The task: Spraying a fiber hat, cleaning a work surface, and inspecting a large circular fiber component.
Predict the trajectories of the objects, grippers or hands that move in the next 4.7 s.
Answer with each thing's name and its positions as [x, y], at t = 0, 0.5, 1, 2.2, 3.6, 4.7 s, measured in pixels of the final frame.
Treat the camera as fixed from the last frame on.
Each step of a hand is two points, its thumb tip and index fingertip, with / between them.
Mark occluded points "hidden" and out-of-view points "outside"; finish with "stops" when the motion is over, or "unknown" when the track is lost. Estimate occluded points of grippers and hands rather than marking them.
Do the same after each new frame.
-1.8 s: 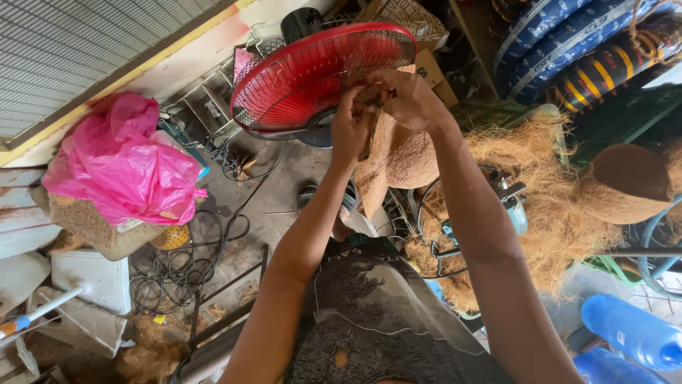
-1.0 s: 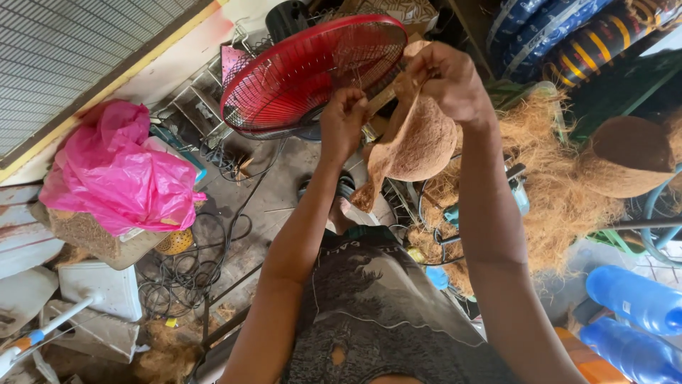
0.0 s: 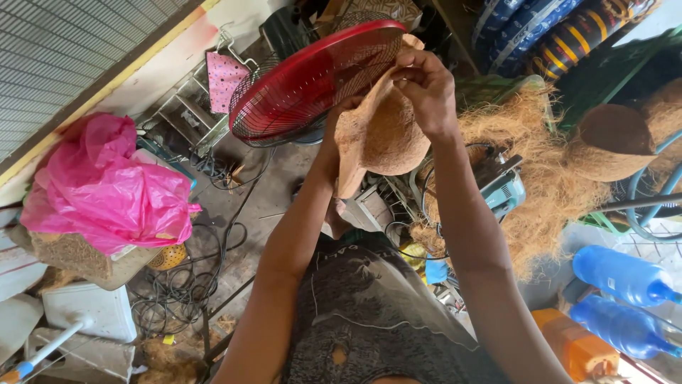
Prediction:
brown coconut fiber hat: [382, 123] [373, 128] [366, 126] [360, 114] [360, 114] hidden
left hand: [358, 101]/[363, 97] [355, 101]/[369, 87] [324, 110]/[349, 104] [308, 194]/[287, 163] outside outside
right hand: [400, 83]/[400, 64] [393, 86]/[385, 61] [387, 86]/[380, 77] [450, 147]/[455, 139] outside outside

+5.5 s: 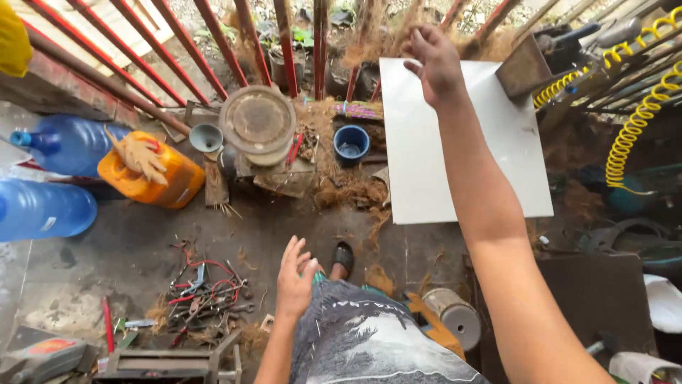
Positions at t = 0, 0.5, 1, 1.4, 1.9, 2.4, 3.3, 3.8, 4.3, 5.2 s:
grey-lilac cloth rag: hidden outside [436, 54] [486, 143] [500, 167] [447, 125] [536, 149] [398, 124] [508, 202] [484, 97]
left hand: [312, 262]/[302, 241] [284, 207]/[279, 198] [298, 130]/[294, 118] [383, 146]/[382, 129] [401, 172]/[385, 146] [398, 174]/[383, 149] [400, 171]/[385, 150] [375, 138]/[365, 129] [416, 129]/[412, 117] [442, 140]/[435, 126]
right hand: [413, 32]/[409, 32] outside unknown

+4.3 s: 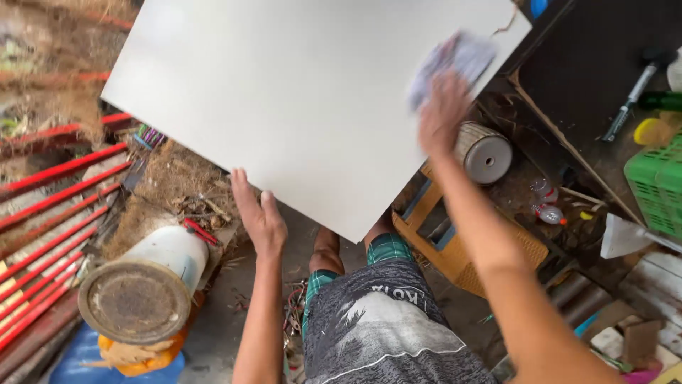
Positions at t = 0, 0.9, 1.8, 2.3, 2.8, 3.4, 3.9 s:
grey-lilac cloth rag: [453, 68] outside [429, 104] [315, 275] [364, 141] outside [152, 70]
left hand: [264, 190]/[240, 167] [306, 125]/[277, 103] [305, 284]/[286, 271] [317, 335]/[300, 322] [340, 236]/[314, 227] [335, 206]/[307, 202] [338, 196]/[307, 198]
right hand: [417, 102]/[424, 79] outside [409, 143]/[402, 122] [320, 267]/[307, 257] [347, 179]/[332, 161] [284, 9]/outside [144, 115]/[112, 108]

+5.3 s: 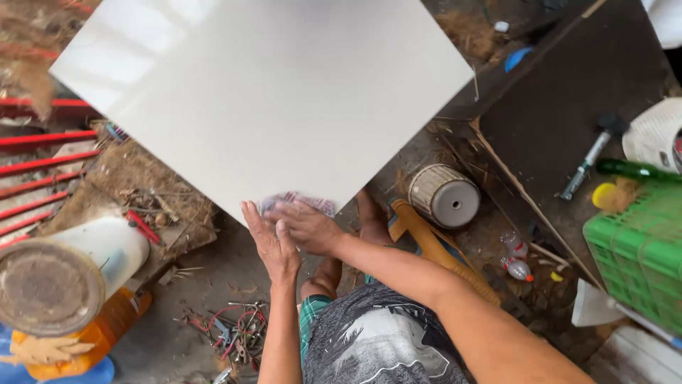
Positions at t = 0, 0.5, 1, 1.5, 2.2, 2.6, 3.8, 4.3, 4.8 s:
grey-lilac cloth rag: [298, 206] [466, 49] [298, 166] [166, 314] outside outside outside outside outside
left hand: [282, 221]/[250, 203] [292, 211]/[268, 193] [257, 243]/[244, 225] [147, 336]/[115, 327] outside outside outside outside outside
right hand: [286, 218]/[270, 207] [466, 40]/[473, 19] [298, 177]/[282, 163] [172, 294]/[169, 283] outside outside unknown

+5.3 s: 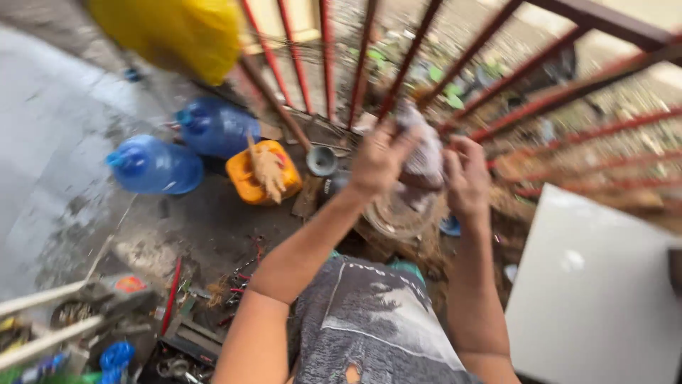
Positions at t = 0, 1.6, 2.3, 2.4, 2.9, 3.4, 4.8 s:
right hand: [449, 151]/[455, 141] [631, 98]/[640, 82] outside outside outside outside outside

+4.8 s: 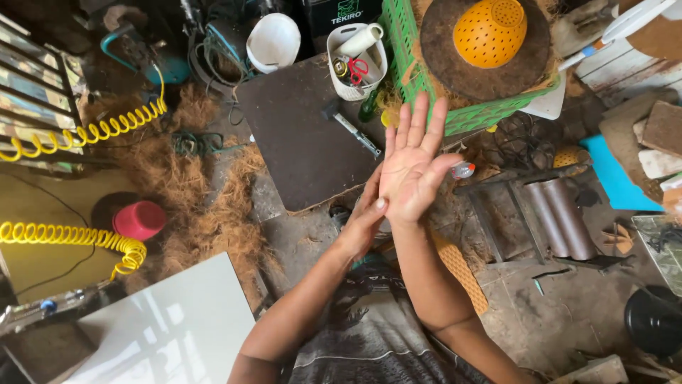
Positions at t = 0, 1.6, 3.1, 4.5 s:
round brimmed hat mold with orange colander center: [487, 41] [487, 41] [572, 46] outside
left hand: [385, 197]/[384, 161] [301, 24]/outside [335, 183]/[326, 169] outside
right hand: [461, 162]/[444, 104] [339, 117]/[346, 74] [614, 84]/[635, 79] [262, 343]/[242, 350]

